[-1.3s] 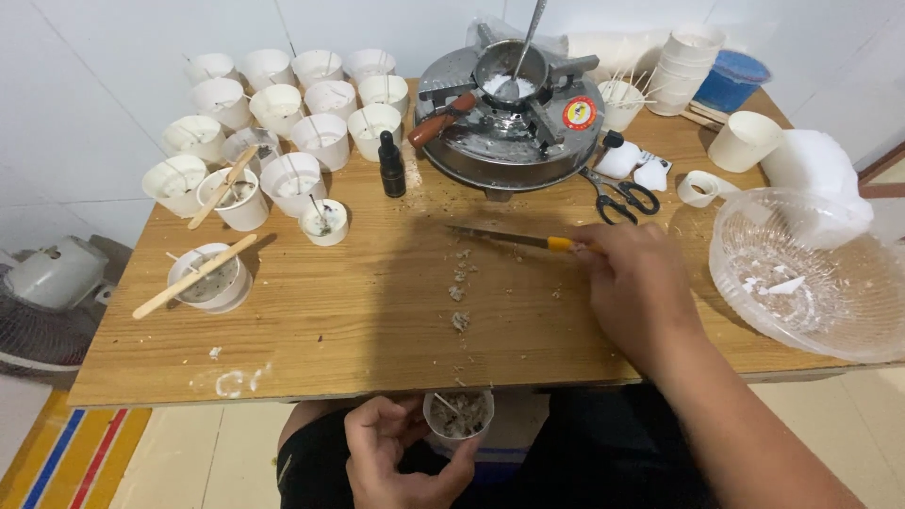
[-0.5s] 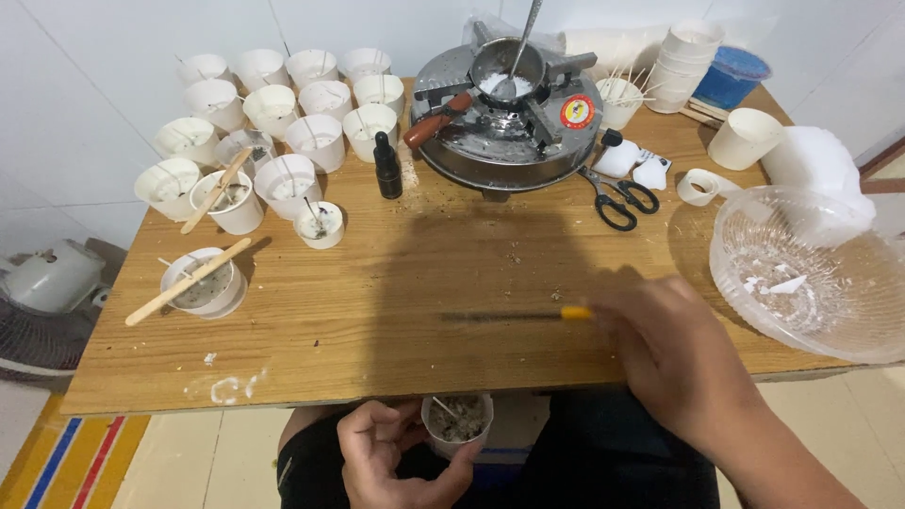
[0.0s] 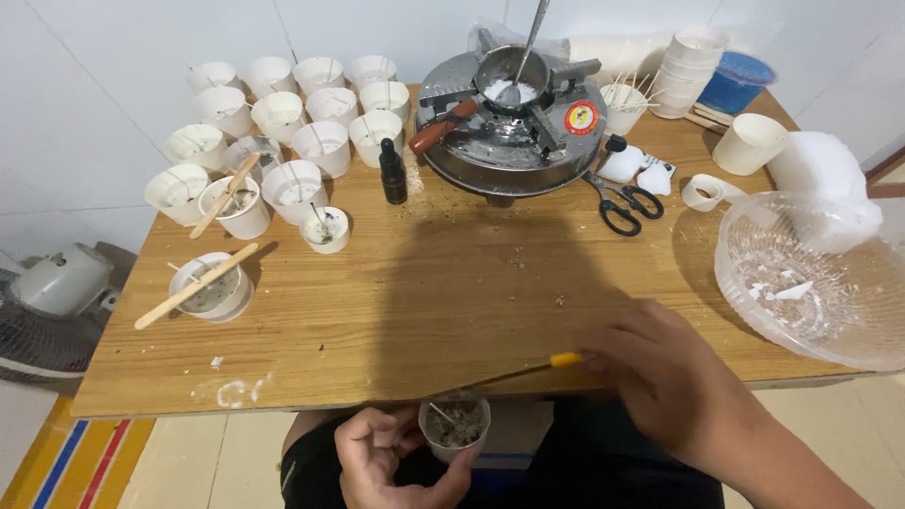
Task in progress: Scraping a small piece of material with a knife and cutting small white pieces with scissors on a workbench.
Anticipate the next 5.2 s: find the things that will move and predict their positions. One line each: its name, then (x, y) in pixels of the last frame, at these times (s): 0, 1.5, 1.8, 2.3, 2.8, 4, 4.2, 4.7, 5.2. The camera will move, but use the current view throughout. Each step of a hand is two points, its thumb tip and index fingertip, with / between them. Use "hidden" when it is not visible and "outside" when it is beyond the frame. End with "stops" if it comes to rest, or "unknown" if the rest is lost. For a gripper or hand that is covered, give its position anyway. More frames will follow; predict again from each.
knife with yellow handle: (543, 366) (669, 345) (626, 411) (629, 402) (645, 388) (623, 310) (606, 338) (593, 334) (625, 335)
small white cup of gray wax scraps: (455, 426) (503, 424) (506, 425) (508, 424) (508, 424) (497, 422) (487, 421) stops
left hand: (480, 448)/(396, 425) (525, 454)/(450, 418) (528, 455)/(452, 416) (530, 456)/(456, 419) (528, 457)/(454, 418) (516, 449)/(443, 419) (508, 446)/(434, 415) stops
right hand: (602, 354)/(577, 345) (719, 401)/(707, 346) (681, 452)/(661, 403) (679, 448)/(658, 395) (694, 434)/(678, 377) (656, 353)/(644, 311) (649, 367)/(627, 333) (628, 369)/(614, 332) (659, 379)/(640, 330)

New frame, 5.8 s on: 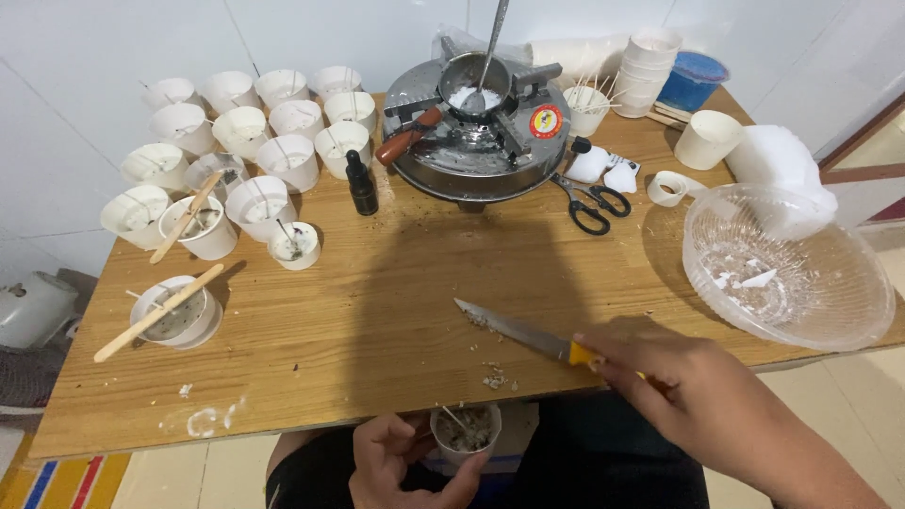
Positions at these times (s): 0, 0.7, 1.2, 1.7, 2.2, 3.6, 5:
knife with yellow handle: (561, 349) (559, 299) (533, 307) (548, 311) (577, 352) (527, 343) (603, 363)
small white cup of gray wax scraps: (465, 430) (467, 427) (465, 430) (469, 431) (486, 434) (449, 435) (506, 432)
left hand: (486, 452)/(412, 432) (489, 452)/(416, 431) (485, 453)/(412, 433) (491, 455)/(417, 433) (506, 466)/(433, 433) (472, 462)/(391, 439) (522, 469)/(451, 430)
right hand: (608, 370)/(580, 336) (608, 325)/(577, 298) (584, 312)/(549, 296) (596, 303)/(576, 297) (630, 344)/(606, 338) (574, 344)/(560, 334) (656, 370)/(647, 365)

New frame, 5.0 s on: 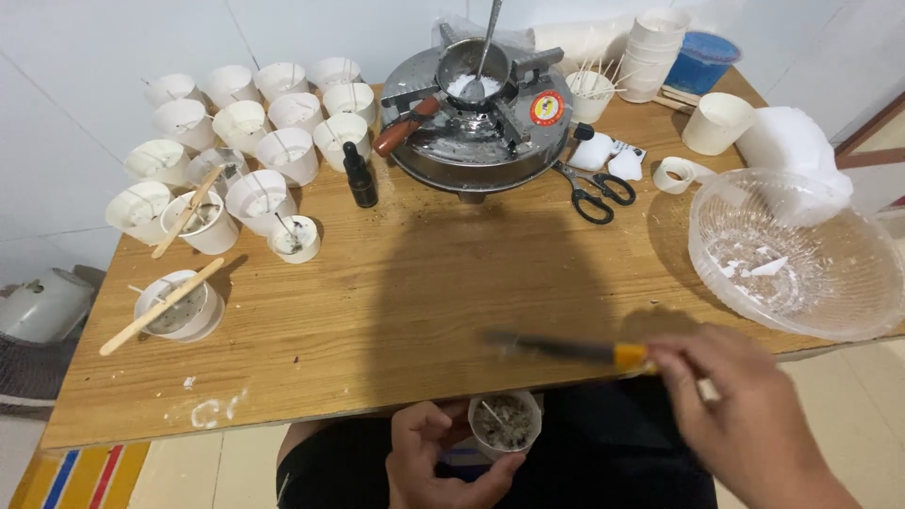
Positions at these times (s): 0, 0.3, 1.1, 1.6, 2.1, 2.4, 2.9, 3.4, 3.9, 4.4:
knife with yellow handle: (604, 353) (608, 383) (643, 364) (676, 313) (621, 403) (724, 339) (668, 415) (708, 375) (668, 419) (659, 394)
small white cup of gray wax scraps: (505, 423) (522, 417) (554, 418) (538, 419) (530, 420) (553, 422) (562, 422) (570, 422) (556, 427) (518, 433)
left hand: (521, 460)/(449, 421) (538, 455)/(469, 422) (568, 456)/(503, 422) (552, 452)/(483, 423) (546, 454)/(476, 423) (567, 462)/(500, 421) (577, 460)/(509, 424) (588, 462)/(518, 425) (577, 465)/(503, 425) (456, 440)/(502, 402)
right hand: (658, 360)/(648, 355) (675, 378)/(660, 367) (695, 387)/(689, 366) (715, 332)/(719, 330) (662, 406)/(663, 409) (756, 357)/(766, 360) (708, 421)/(711, 414) (749, 393)/(765, 398) (705, 428)/(712, 424) (700, 401)/(694, 379)

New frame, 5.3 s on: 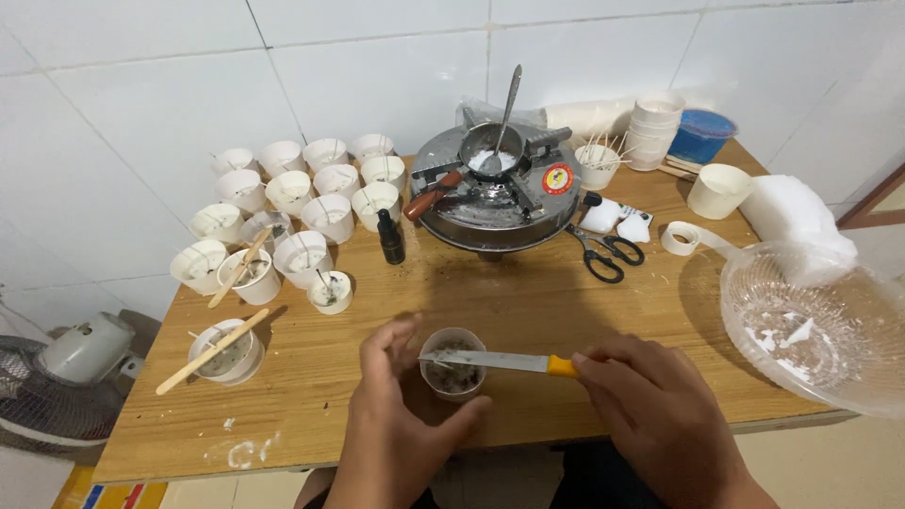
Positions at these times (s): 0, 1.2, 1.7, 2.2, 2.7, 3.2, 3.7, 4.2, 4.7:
knife with yellow handle: (540, 363) (544, 381) (619, 409) (595, 383) (752, 335) (760, 371) (622, 441) (654, 267) (571, 412)
small white cup of gray wax scraps: (452, 365) (452, 364) (453, 364) (451, 366) (437, 361) (442, 360) (404, 349) (402, 404) (465, 485)
clear plastic bowl: (820, 328) (820, 328) (820, 328) (820, 328) (820, 328) (813, 314) (645, 338) (614, 317) (614, 317)
left hand: (486, 402)/(421, 331) (479, 394)/(420, 341) (479, 392)/(422, 343) (470, 401)/(419, 342) (459, 392)/(410, 343) (467, 386)/(421, 340) (435, 374)/(365, 331) (437, 435)/(371, 386) outside
right hand: (587, 378)/(579, 364) (581, 406)/(567, 378) (663, 437)/(639, 402) (638, 403)/(614, 381) (760, 375)/(762, 339) (801, 396)/(794, 374) (675, 450)/(649, 410) (692, 295)/(678, 271) (606, 425)/(598, 409)

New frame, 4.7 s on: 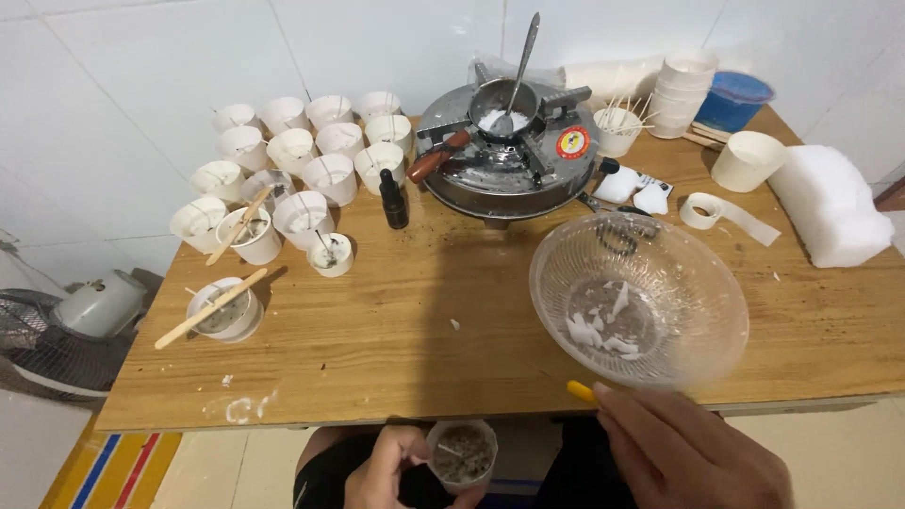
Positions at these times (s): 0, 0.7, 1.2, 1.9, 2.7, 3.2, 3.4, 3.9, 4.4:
knife with yellow handle: (573, 387) (557, 434) (731, 377) (672, 290) (684, 276) (725, 234) (700, 239) (687, 255) (693, 260)
small white cup of gray wax scraps: (461, 454) (455, 444) (476, 476) (323, 234) (353, 200) (353, 210) stops
left hand: (460, 479)/(426, 479) (470, 474)/(419, 460) (432, 491)/(468, 446) (358, 261)/(294, 226) (373, 208)/(340, 115) (392, 232)/(352, 124) (493, 290)/(496, 241) (555, 385)/(545, 307) (445, 335)/(463, 266)
right hand: (609, 403)/(601, 386) (614, 451)/(597, 430) (783, 405)/(774, 366) (722, 313)/(709, 285) (730, 310)/(713, 282) (761, 261)/(757, 244) (751, 277)/(735, 247) (729, 292)/(715, 274) (739, 277)/(728, 255)

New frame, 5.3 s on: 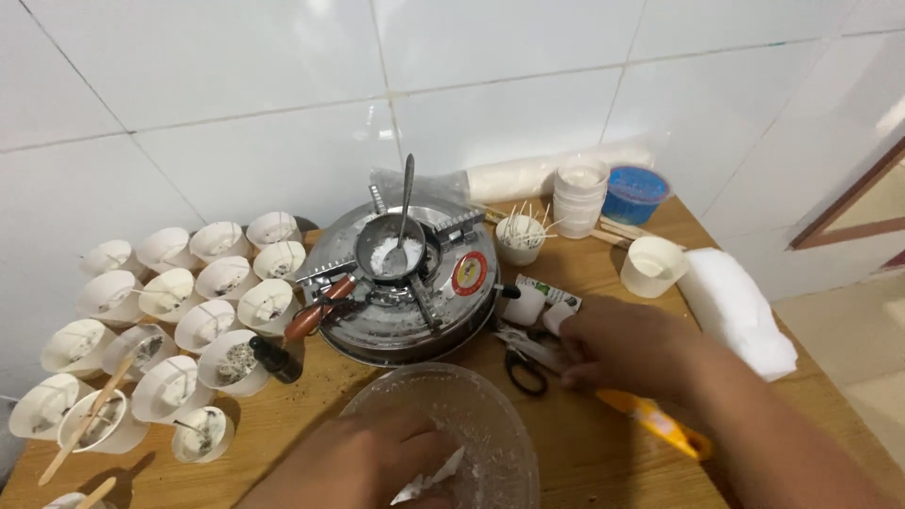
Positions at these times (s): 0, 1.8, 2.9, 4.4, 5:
black-handled scissors: (526, 359) (584, 358) (599, 336) (506, 432) (495, 433)
small white wax shard: (447, 468) hidden (478, 457) (452, 397) (465, 404)
right hand: (572, 388)/(588, 364) (605, 374)/(570, 355) (613, 371)/(583, 350) (490, 462)/(479, 449) (487, 506)/(479, 452)

